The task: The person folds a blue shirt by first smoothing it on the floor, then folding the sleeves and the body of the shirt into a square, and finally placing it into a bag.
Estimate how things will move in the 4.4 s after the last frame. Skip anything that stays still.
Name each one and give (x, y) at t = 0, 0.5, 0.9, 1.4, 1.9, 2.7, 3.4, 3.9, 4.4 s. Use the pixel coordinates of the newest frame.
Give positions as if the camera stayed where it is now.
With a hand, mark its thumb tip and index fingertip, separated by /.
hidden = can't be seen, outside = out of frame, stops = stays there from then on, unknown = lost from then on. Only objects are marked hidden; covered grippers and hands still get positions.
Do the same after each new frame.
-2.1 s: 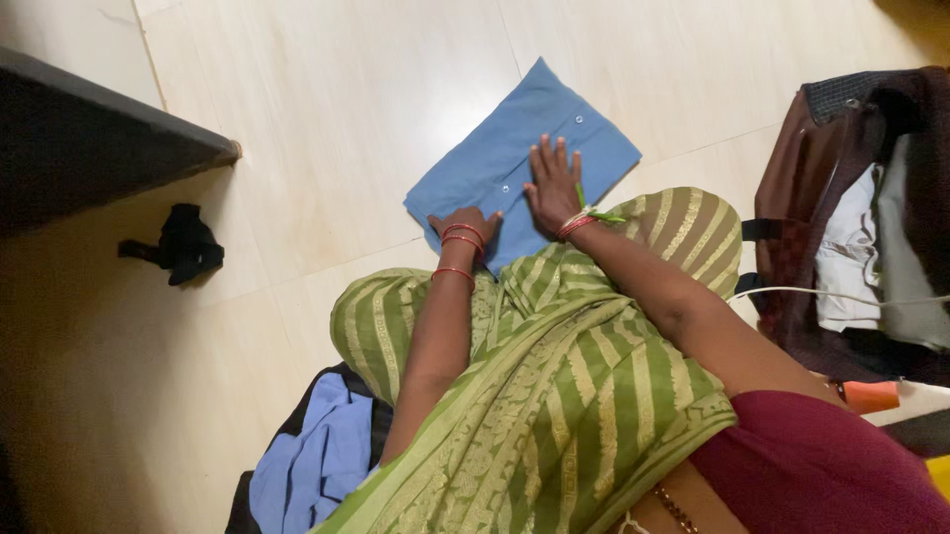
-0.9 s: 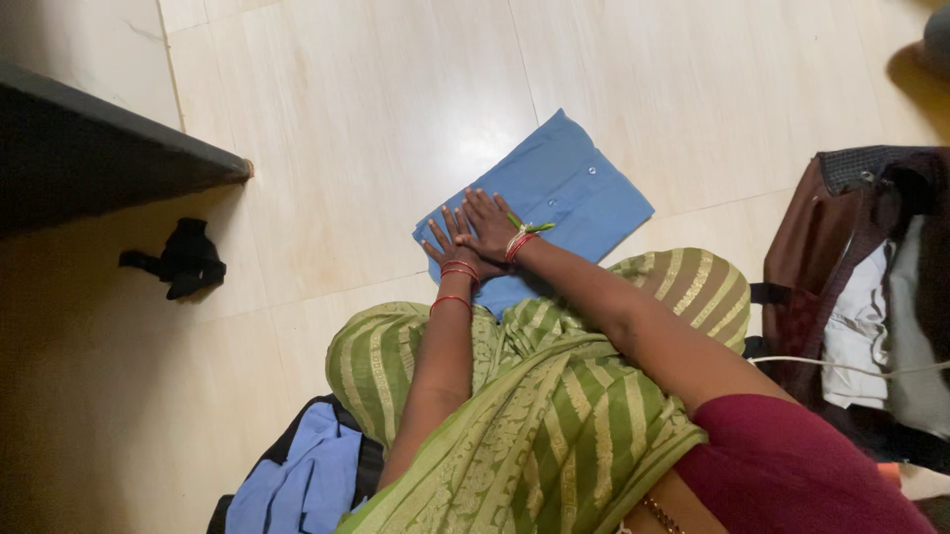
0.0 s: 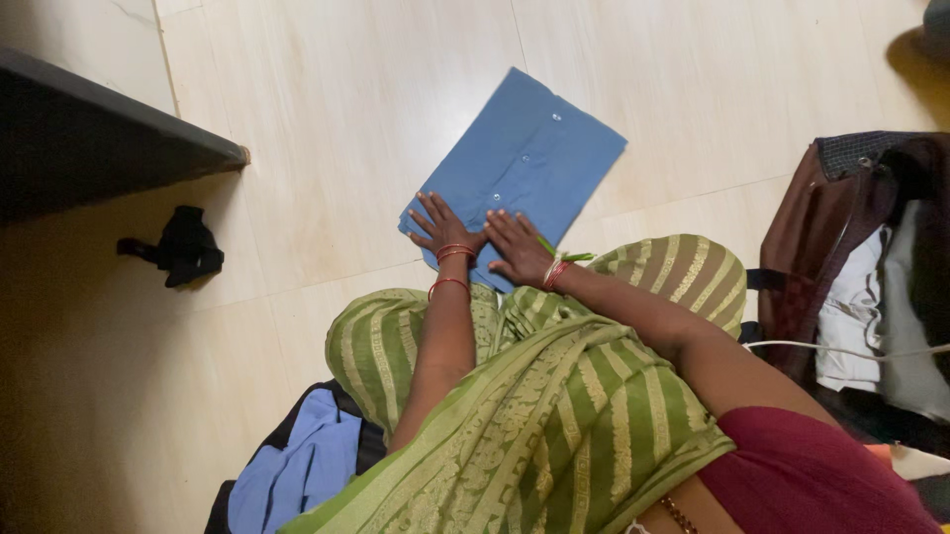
left hand: (492, 227)/(427, 192) (482, 220)/(428, 209) (483, 221)/(471, 232) (484, 215)/(473, 223) (439, 218)/(433, 214) (479, 240)/(500, 202) (483, 254)/(509, 208) (483, 246)/(496, 203) (481, 242)/(493, 206)
right hand: (487, 267)/(487, 223) (584, 200)/(599, 164) (588, 65)/(570, 37) (491, 388)/(426, 355) (576, 176)/(575, 137) (587, 236)/(558, 199) (581, 205)/(565, 183) (581, 211)/(563, 186) (585, 216)/(559, 190)

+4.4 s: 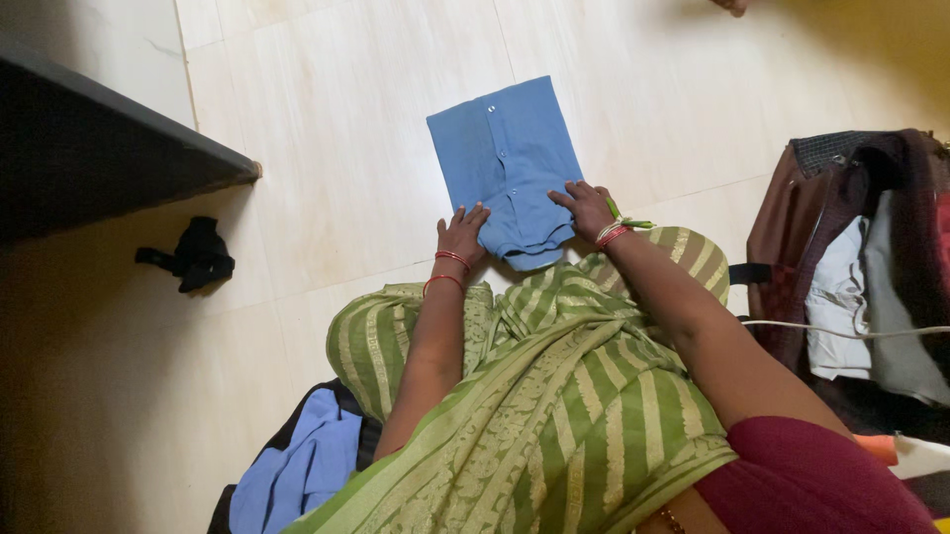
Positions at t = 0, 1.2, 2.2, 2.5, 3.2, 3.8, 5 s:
steel-blue collared shirt with black label: (509, 174) (514, 212) (510, 209) (508, 203) (507, 206) (506, 206) (511, 197)
left hand: (475, 247)/(486, 210) (443, 206)/(425, 195) (510, 234)/(508, 216) (508, 235)/(490, 222) (509, 228)/(468, 208) (503, 225)/(470, 214) (508, 230)/(480, 220)
right hand: (578, 218)/(551, 192) (584, 175)/(599, 156) (523, 253)/(508, 228) (520, 251)/(508, 219) (525, 209)/(531, 179) (516, 237)/(524, 217) (517, 246)/(518, 212)

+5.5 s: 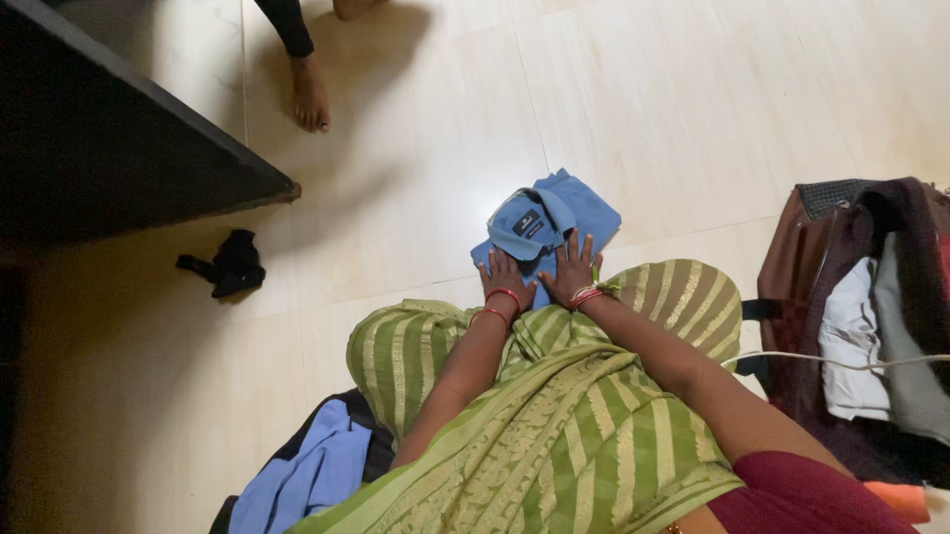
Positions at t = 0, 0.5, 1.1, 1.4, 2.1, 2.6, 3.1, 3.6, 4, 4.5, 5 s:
steel-blue collared shirt with black label: (545, 236) (542, 238) (515, 257) (515, 255) (518, 258) (523, 256) stops
left hand: (537, 282)/(508, 246) (484, 270)/(443, 256) (527, 273)/(515, 239) (531, 277)/(519, 244) (518, 274)/(497, 245) (482, 265)/(458, 245) (532, 275)/(504, 241) (513, 279)/(474, 241) (538, 286)/(529, 248) (537, 286)/(528, 252) (538, 285)/(520, 247)
right hand: (540, 275)/(562, 242) (541, 285)/(557, 243) (554, 286)/(531, 260) (540, 274)/(531, 247) (526, 282)/(523, 253) (530, 276)/(531, 247) (531, 277)/(531, 245) (532, 278)/(536, 246) (541, 273)/(546, 253) (533, 244)/(557, 214) (481, 266)/(493, 232)

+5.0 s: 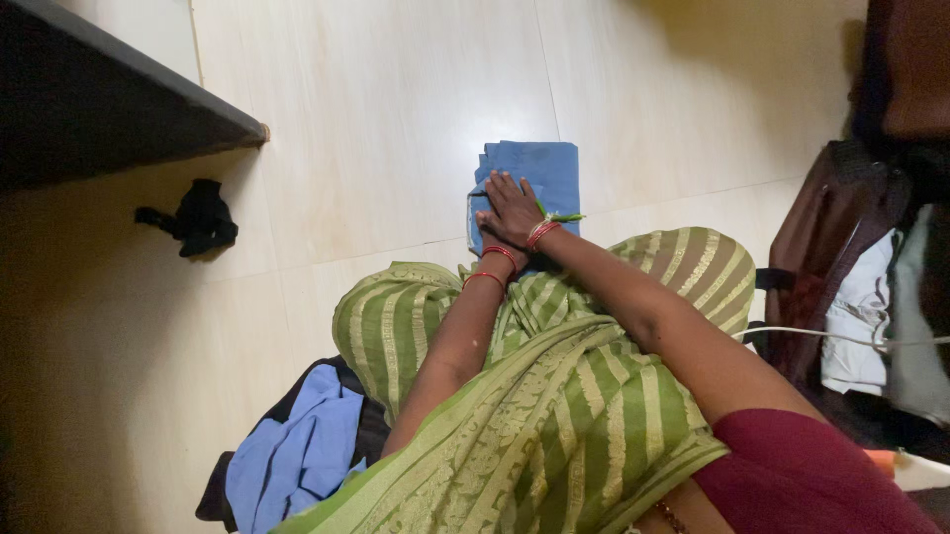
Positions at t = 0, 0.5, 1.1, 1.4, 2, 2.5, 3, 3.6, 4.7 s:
steel-blue collared shirt with black label: (528, 203) (518, 203) (519, 203) (499, 196) (493, 194) (492, 191) (492, 187) (494, 202) (558, 192)
left hand: (541, 233)/(522, 193) (538, 230)/(528, 193) (538, 230)/(529, 194) (522, 207)/(501, 174) (505, 211)/(472, 197) (501, 204)/(463, 185) (508, 202)/(462, 179) (512, 214)/(466, 197) (503, 212)/(493, 190)
right hand: (482, 213)/(493, 177) (560, 166)/(589, 135) (525, 174)/(554, 133) (582, 172)/(611, 141) (540, 220)/(550, 182) (526, 244)/(529, 200) (528, 229)/(521, 221) (538, 233)/(568, 177) (557, 204)/(573, 203)

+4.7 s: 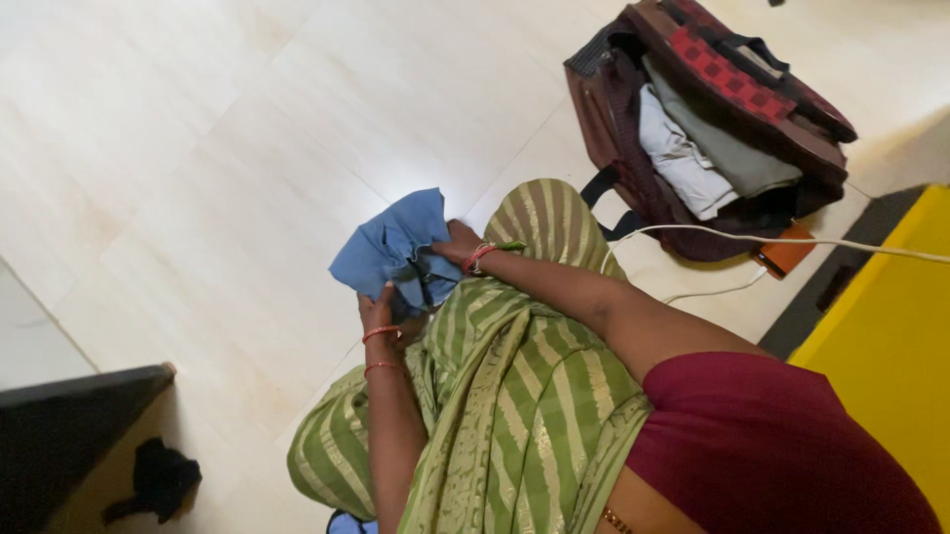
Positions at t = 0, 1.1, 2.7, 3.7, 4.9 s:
steel-blue collared shirt with black label: (398, 252) (693, 140) (635, 206) stops
periwinkle button-up shirt: (350, 524) hidden outside (203, 302) (341, 221)
left hand: (390, 284)/(373, 272) (395, 289)/(386, 279) outside (299, 328)/(252, 319) (343, 303)/(346, 304)
right hand: (429, 247)/(443, 235) (735, 117)/(790, 99) (377, 485)/(352, 499) (352, 290)/(332, 265) (360, 226)/(363, 234)

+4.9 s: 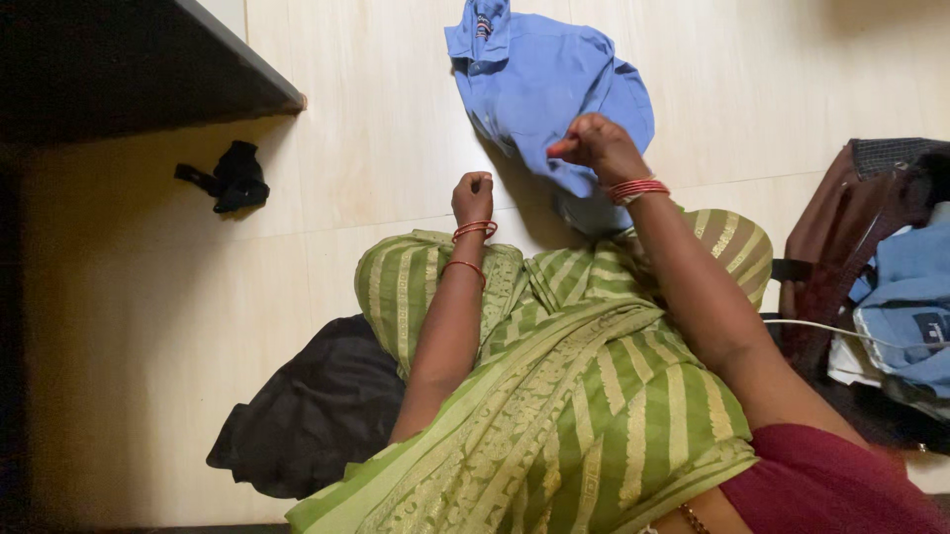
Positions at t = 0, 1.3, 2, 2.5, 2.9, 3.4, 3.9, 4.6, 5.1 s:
periwinkle button-up shirt: (554, 107) (556, 127) (557, 126) (546, 121) (535, 121) (534, 111) (534, 107) (541, 102) (541, 100)
left hand: (488, 177)/(487, 179) (511, 174)/(499, 179) (527, 186)/(525, 190) (523, 184)/(526, 202) (520, 382)/(561, 379) (472, 300)/(489, 299) (564, 182)/(563, 183) (555, 191)/(543, 196) (558, 191)/(545, 201)
right hand: (582, 126)/(575, 135) (604, 161)/(626, 134) (582, 209)/(601, 196) (579, 193)/(589, 194) (578, 186)/(575, 194) (569, 187)/(572, 195) (575, 182)/(572, 182) (555, 202)/(553, 198) (556, 193)/(562, 195)

